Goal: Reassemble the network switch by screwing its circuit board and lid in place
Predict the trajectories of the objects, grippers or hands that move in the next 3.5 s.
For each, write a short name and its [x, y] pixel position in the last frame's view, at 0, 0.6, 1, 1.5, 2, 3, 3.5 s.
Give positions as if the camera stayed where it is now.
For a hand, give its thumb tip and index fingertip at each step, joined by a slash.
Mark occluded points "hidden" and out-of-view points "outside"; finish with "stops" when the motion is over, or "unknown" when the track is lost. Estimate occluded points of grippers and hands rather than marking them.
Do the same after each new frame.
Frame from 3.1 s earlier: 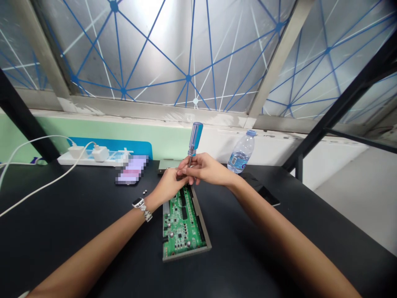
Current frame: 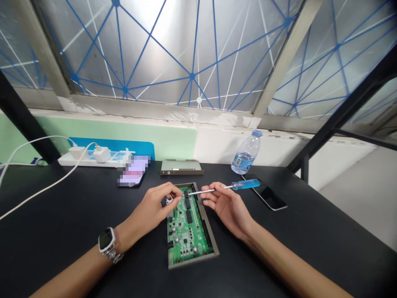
blue-handled screwdriver: [230, 187] [229, 187] [226, 189] [229, 188] [230, 187] [228, 183] [227, 176]
network switch chassis with green circuit board: [190, 226] [190, 226] [190, 226] [190, 226] [190, 226] [190, 225] [199, 225]
left hand: [179, 197]/[181, 199] [177, 196]/[179, 199] [178, 199]/[181, 202] [170, 188]/[172, 190] [147, 190]/[147, 193] [174, 185]/[176, 186] [183, 185]/[186, 185]
right hand: [215, 186]/[214, 188] [208, 187]/[203, 189] [209, 185]/[205, 191] [213, 185]/[211, 183] [210, 187]/[208, 188] [210, 186]/[210, 199] [210, 184]/[215, 197]

